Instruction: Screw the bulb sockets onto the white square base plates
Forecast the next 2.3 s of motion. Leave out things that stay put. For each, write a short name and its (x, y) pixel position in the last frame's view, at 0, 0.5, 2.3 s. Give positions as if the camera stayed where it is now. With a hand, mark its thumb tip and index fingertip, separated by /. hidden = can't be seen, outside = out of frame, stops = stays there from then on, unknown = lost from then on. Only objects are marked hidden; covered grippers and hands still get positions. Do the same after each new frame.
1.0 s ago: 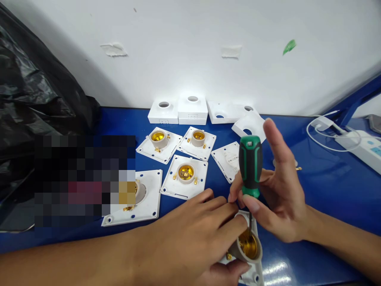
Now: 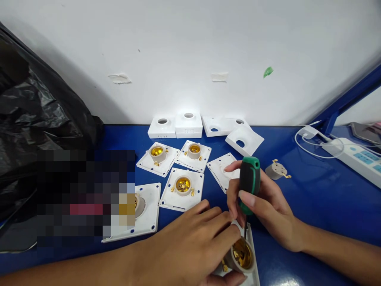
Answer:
green and black screwdriver: (248, 191) (250, 191) (312, 233)
bulb socket with brass insert: (241, 255) (242, 256) (238, 245)
white square base plate: (246, 270) (247, 268) (243, 255)
left hand: (246, 280)/(243, 244) (246, 284)/(239, 252) (231, 257)/(232, 247)
right hand: (240, 192)/(228, 173) (245, 184)/(226, 158) (265, 237)/(283, 214)

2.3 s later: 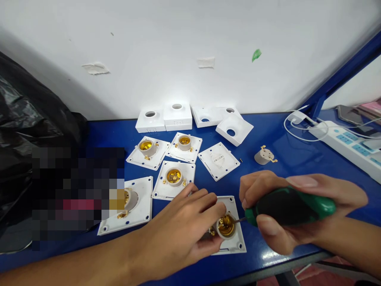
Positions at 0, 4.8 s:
green and black screwdriver: (281, 209) (263, 217)
left hand: (220, 236)/(220, 227) (229, 238)/(225, 228)
right hand: (244, 216)/(256, 195) (237, 218)/(219, 218)

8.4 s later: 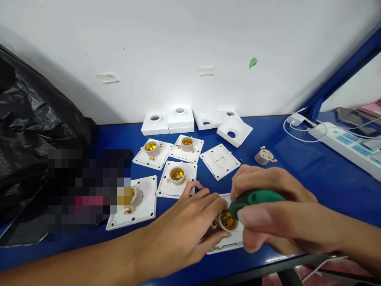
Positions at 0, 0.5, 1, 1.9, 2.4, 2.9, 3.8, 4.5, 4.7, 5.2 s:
green and black screwdriver: (251, 204) (250, 200) (248, 195) (243, 204) (245, 201) (235, 203) (239, 204) (243, 205) (244, 203) (253, 197)
bulb socket with brass insert: (227, 220) (228, 220) (227, 220) (227, 221) (226, 221) (220, 225) (226, 221) stops
left hand: (229, 228)/(226, 223) (228, 233)/(226, 224) (228, 234)/(228, 222) (229, 232)/(225, 233) (228, 234)/(231, 225) (227, 228)/(234, 227) (227, 232)/(227, 231) (226, 233)/(230, 219) (227, 228)/(225, 222) (226, 235)/(229, 221)

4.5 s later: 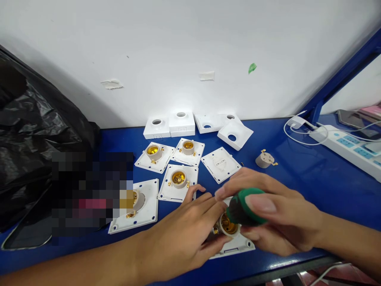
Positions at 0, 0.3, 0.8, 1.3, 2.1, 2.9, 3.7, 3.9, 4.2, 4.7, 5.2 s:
green and black screwdriver: (243, 208) (244, 206) (253, 201) (244, 195) (241, 189) (242, 193) (244, 176) (237, 179) (243, 168) (249, 186) (237, 175)
bulb socket with brass insert: (228, 225) (228, 224) (227, 224) (222, 208) stops
white square base plate: (234, 238) (235, 237) (233, 237) (228, 218) stops
left hand: (228, 237)/(231, 223) (228, 232)/(226, 225) (227, 239)/(230, 225) (222, 217)/(225, 210) (222, 219)/(227, 205) (222, 218)/(226, 208) (221, 218)/(226, 201) (221, 218)/(226, 202) (221, 220)/(224, 204) (221, 219)/(223, 209) (222, 220)/(227, 204)
right hand: (246, 232)/(230, 215) (259, 240)/(236, 216) (244, 216)/(242, 203) (250, 210)/(229, 194) (241, 213)/(249, 179) (238, 218)/(238, 177) (233, 196)/(251, 153) (236, 203)/(249, 159) (230, 188)/(252, 145) (226, 199)/(256, 171) (233, 193)/(244, 163)

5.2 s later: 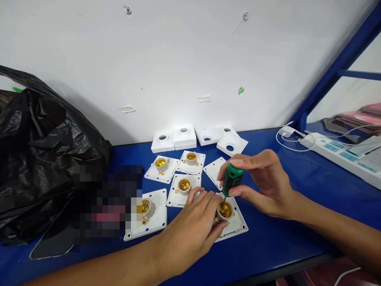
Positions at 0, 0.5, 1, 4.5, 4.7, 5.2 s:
green and black screwdriver: (232, 178) (254, 139) (248, 144) (253, 210) (251, 210) (252, 214)
bulb socket with brass insert: (224, 211) (225, 220) (226, 221) (224, 229) stops
white square base plate: (230, 220) (229, 228) (230, 228) (228, 240) stops
left hand: (225, 223)/(229, 207) (227, 231)/(223, 223) (227, 235)/(230, 217) (239, 244)/(224, 224) stops
right hand: (230, 194)/(234, 168) (248, 138)/(256, 124) (242, 145)/(250, 130) (242, 213)/(237, 204) (245, 225)/(236, 199) (247, 221)/(235, 206)

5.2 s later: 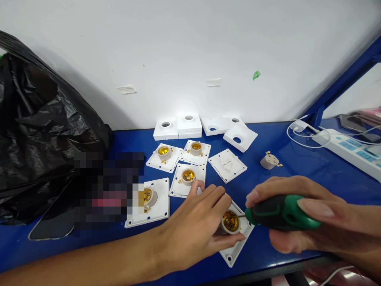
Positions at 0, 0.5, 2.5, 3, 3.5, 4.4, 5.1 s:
green and black screwdriver: (275, 214) (274, 211) (269, 207) (263, 209) (258, 211) (251, 204) (255, 193)
left hand: (245, 242)/(230, 219) (244, 241)/(231, 216) (246, 239)/(230, 218) (243, 235)/(236, 211) (239, 231)/(232, 218) (241, 233)/(235, 215) (243, 236)/(233, 215)
right hand: (266, 220)/(255, 204) (272, 222)/(255, 201) (256, 221)/(257, 199) unknown

